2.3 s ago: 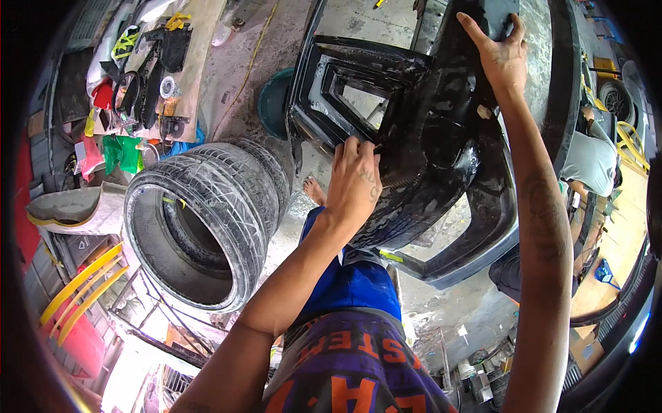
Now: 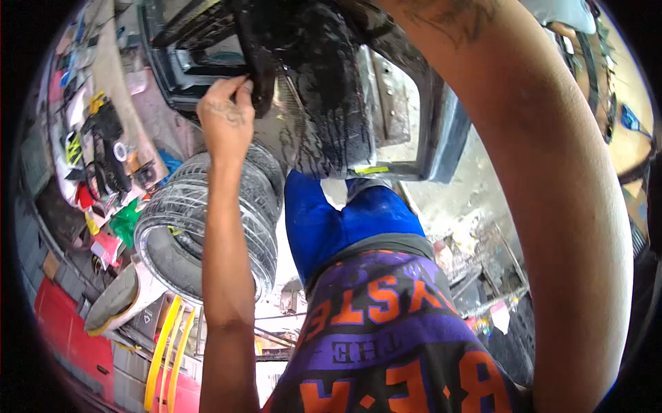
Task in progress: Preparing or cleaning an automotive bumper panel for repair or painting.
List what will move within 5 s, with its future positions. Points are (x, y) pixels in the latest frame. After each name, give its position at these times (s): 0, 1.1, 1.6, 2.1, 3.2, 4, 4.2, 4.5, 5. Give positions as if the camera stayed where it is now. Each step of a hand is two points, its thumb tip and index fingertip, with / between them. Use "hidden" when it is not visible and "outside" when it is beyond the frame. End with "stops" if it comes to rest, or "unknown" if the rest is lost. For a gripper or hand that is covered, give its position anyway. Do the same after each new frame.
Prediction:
small dark piece of sandpaper: (248, 78) hidden hidden hidden hidden hidden (255, 45) (257, 42) hidden
left hand: (242, 80)/(242, 75) (259, 62)/(262, 57) (256, 62)/(257, 54) (252, 62)/(252, 59) (253, 26)/(252, 19) (255, 30)/(256, 26) (261, 42)/(262, 38) (267, 39)/(267, 36) (253, 20)/(254, 16)

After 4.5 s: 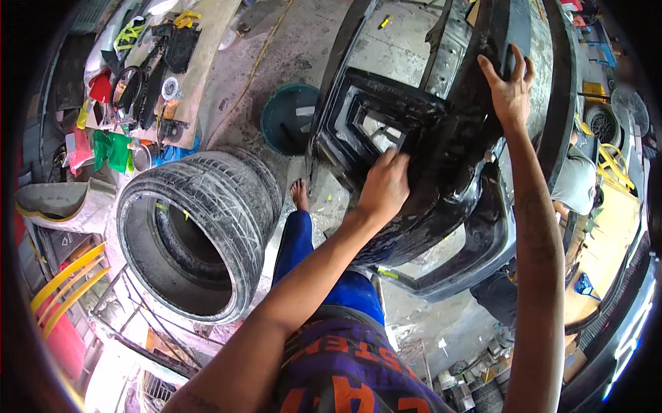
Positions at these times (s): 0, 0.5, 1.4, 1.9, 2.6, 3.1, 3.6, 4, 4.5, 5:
small dark piece of sandpaper: (400, 148) hidden hidden hidden (252, 107) (352, 154) hidden hidden hidden hidden
left hand: (409, 153)/(410, 150) (412, 132)/(414, 129) (292, 128)/(292, 129) (283, 126)/(284, 124) (248, 102)/(246, 101) (342, 155)/(359, 149) (352, 148)/(349, 144) (338, 133)/(336, 129) (342, 139)/(345, 135) (335, 131)/(336, 127)
right hand: (479, 56)/(515, 41) (473, 51)/(510, 39) (482, 61)/(516, 47) (501, 72)/(515, 52) (479, 54)/(514, 41) (513, 77)/(558, 76) (503, 172)/(538, 173) (502, 166)/(533, 165) (507, 170)/(535, 169) (503, 167)/(529, 166)

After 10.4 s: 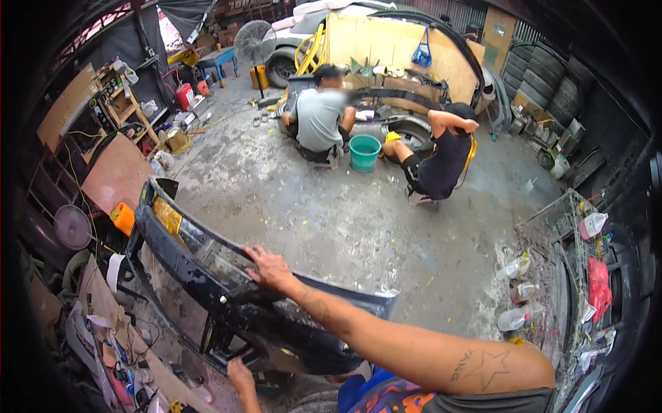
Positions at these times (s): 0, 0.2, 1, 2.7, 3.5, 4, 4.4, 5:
left hand: (243, 360)/(244, 359) (250, 356)/(250, 355) (246, 361)/(246, 358) (256, 352)/(256, 350) (258, 354)/(257, 350) (259, 356)/(259, 353) (270, 346)/(270, 347) (258, 348)/(254, 344)
right hand: (249, 270)/(246, 246) (252, 269)/(250, 244) (249, 273)/(247, 249) (252, 270)/(250, 247) (252, 268)/(251, 246) (246, 274)/(244, 253) (262, 262)/(257, 239) (254, 266)/(252, 242)

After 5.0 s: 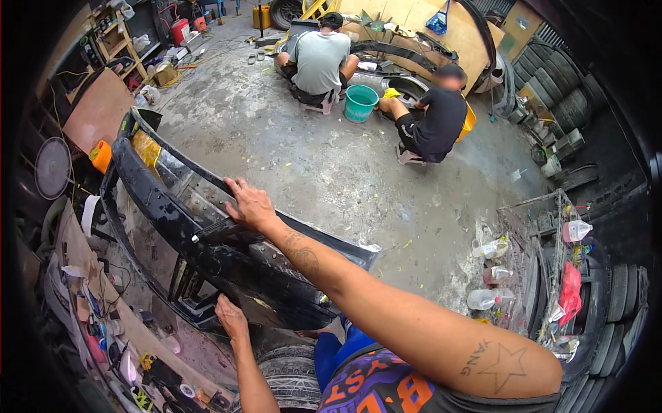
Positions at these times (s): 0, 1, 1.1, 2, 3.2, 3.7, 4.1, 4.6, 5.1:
left hand: (226, 299)/(222, 294) (226, 296)/(225, 292) (225, 297)/(226, 292) (225, 300)/(225, 297) (216, 310)/(215, 305) (219, 300)/(221, 295) (208, 300)/(210, 296) (219, 301)/(219, 296) (217, 307)/(217, 302)
right hand: (228, 204)/(228, 178) (228, 204)/(228, 178) (227, 202)/(227, 176) (232, 192)/(233, 167) (234, 201)/(235, 176) (237, 194)/(237, 170) (234, 197)/(234, 174) (242, 198)/(238, 179) (234, 206)/(232, 184)

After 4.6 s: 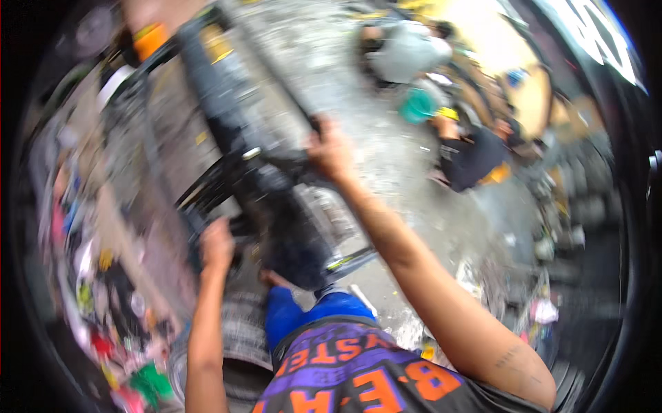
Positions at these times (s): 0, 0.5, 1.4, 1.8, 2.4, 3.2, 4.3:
small dark piece of sandpaper: hidden hidden hidden hidden (212, 215) (213, 233) (223, 220)
right hand: (308, 136)/(313, 116) (298, 139)/(305, 118) (310, 130)/(321, 110) (310, 129)/(321, 109) (312, 129)/(322, 109) (238, 227)/(237, 204) (232, 183)/(236, 169)

